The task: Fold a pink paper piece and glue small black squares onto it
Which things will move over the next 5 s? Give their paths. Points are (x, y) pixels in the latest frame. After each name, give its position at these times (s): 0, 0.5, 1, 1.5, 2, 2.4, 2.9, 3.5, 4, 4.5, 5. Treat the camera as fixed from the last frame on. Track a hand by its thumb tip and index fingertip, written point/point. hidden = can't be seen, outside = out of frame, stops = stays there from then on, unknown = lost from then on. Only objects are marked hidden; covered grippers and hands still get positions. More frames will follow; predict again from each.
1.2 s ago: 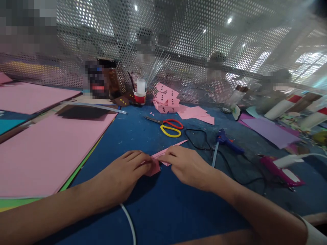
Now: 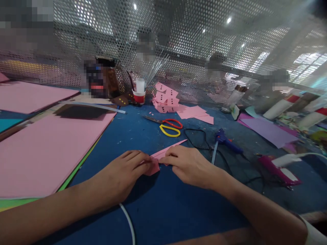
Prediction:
folded pink paper piece: (156, 158) (157, 157) (156, 158) (156, 158) (158, 157) (157, 159) (156, 148) (177, 159) (169, 165) (152, 144) (149, 145)
left hand: (137, 172)/(153, 171) (139, 172)/(153, 171) (138, 173)/(154, 169) (139, 172)/(154, 171) (138, 171)/(152, 172) (141, 167)/(155, 160) (137, 155)/(141, 154) (156, 158)/(163, 157) (162, 175)/(161, 172) (151, 159)/(151, 154) (151, 155)/(152, 152)
right hand: (175, 164)/(161, 162) (176, 165)/(168, 169) (174, 166)/(160, 163) (177, 168)/(161, 170) (176, 152)/(168, 149) (174, 151)/(174, 151) (182, 147)/(174, 145) (188, 136)/(185, 132) (178, 143)/(172, 127) (171, 155)/(168, 156) (170, 156)/(167, 155)

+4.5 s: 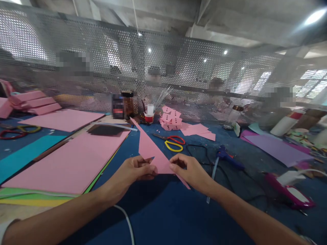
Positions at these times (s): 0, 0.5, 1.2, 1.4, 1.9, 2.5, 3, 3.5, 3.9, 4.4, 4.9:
folded pink paper piece: (157, 156) (155, 156) (152, 159) (152, 158) (165, 139) (183, 126) (177, 131) (155, 148) (153, 148) (152, 153) (153, 152)
left hand: (156, 167)/(156, 164) (156, 164)/(157, 162) (155, 163)/(157, 166) (156, 164)/(158, 167) (150, 156)/(150, 163) (159, 129)/(156, 130) (154, 120)/(158, 125) (144, 147)/(144, 152) (144, 149)/(145, 152) (141, 146)/(145, 147) (139, 146)/(143, 145)
right hand: (172, 165)/(170, 166) (172, 166)/(169, 166) (172, 167)/(168, 169) (172, 166)/(169, 167) (182, 152)/(179, 152) (195, 139)/(192, 138) (190, 144)/(187, 143) (182, 150)/(174, 159) (177, 157)/(176, 158) (177, 158)/(176, 160) (182, 150)/(176, 155)

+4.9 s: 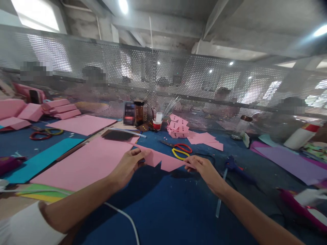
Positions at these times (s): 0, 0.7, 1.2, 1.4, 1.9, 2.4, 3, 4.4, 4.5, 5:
folded pink paper piece: (161, 159) (169, 146) (170, 146) (163, 160) (159, 160) (162, 162) (163, 162) (167, 162) (166, 162) (164, 163)
left hand: (150, 152)/(152, 151) (151, 152)/(154, 150) (157, 159)/(160, 164) (162, 166)/(166, 167) (164, 170)/(163, 175) (168, 178)/(166, 180) (167, 183)/(164, 181) (170, 188)/(169, 185) (169, 185)/(168, 186) (168, 180)/(168, 185)
right hand: (189, 158)/(183, 163) (192, 155)/(190, 155) (193, 155)/(191, 155) (186, 171)/(181, 168) (177, 186)/(168, 179) (175, 187)/(169, 184) (173, 188)/(170, 186) (172, 185)/(171, 185) (172, 185)/(172, 186) (172, 184)/(173, 187)

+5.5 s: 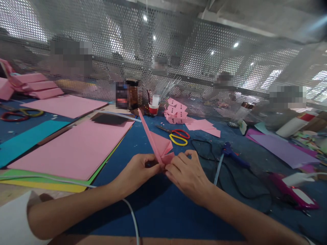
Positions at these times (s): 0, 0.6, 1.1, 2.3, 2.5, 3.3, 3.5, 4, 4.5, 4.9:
folded pink paper piece: (160, 148) (154, 144) (157, 147) (156, 150) (156, 150) (154, 150) (155, 152) stops
left hand: (164, 165)/(165, 169) (160, 154)/(163, 158) (164, 159)/(167, 163) (166, 163)/(165, 169) (166, 163)/(166, 168) (165, 162)/(161, 171) (166, 165)/(163, 173) (166, 165)/(165, 171) stops
right hand: (168, 171)/(168, 170) (172, 161)/(173, 158) (168, 165)/(168, 168) (171, 163)/(166, 173) (173, 160)/(167, 172) (165, 168)/(164, 171) (165, 169)/(163, 174) (168, 171)/(164, 173) (169, 169)/(164, 173) (171, 164)/(163, 176)

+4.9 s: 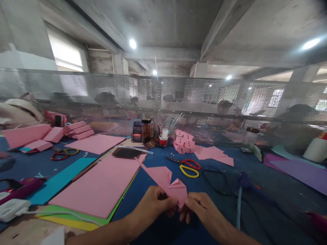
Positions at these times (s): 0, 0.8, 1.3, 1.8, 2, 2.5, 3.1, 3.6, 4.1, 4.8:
folded pink paper piece: (168, 186) (169, 188) (170, 182) (171, 182) (171, 182) (172, 183) (172, 182) (173, 183) (173, 186) (187, 227)
left hand: (180, 201)/(180, 209) (180, 203)/(182, 209) (177, 194)/(178, 203) (174, 190)/(174, 197) (173, 188)/(174, 197) (171, 185)/(175, 197) (170, 182)/(174, 194) (171, 183)/(173, 192) (170, 183)/(170, 193) (189, 211)/(185, 223)
right hand: (184, 198)/(178, 213) (180, 206)/(177, 213) (181, 201)/(180, 212) (185, 196)/(181, 212) (182, 200)/(181, 210) (183, 203)/(182, 213) (186, 196)/(182, 212) (184, 205)/(184, 215) (190, 189)/(188, 207) (187, 191)/(187, 194)

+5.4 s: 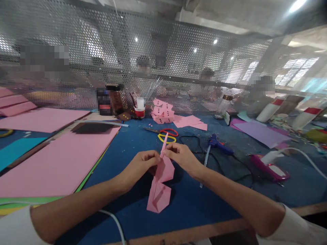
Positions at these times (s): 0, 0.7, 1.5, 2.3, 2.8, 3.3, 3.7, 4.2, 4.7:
right hand: (164, 151)/(163, 153) (163, 151)/(161, 156) (161, 157)/(161, 157) (164, 157)/(161, 156) (165, 158)/(158, 158) (163, 156)/(163, 157) (165, 154)/(165, 156) (166, 155)/(166, 159) (165, 154)/(167, 159)

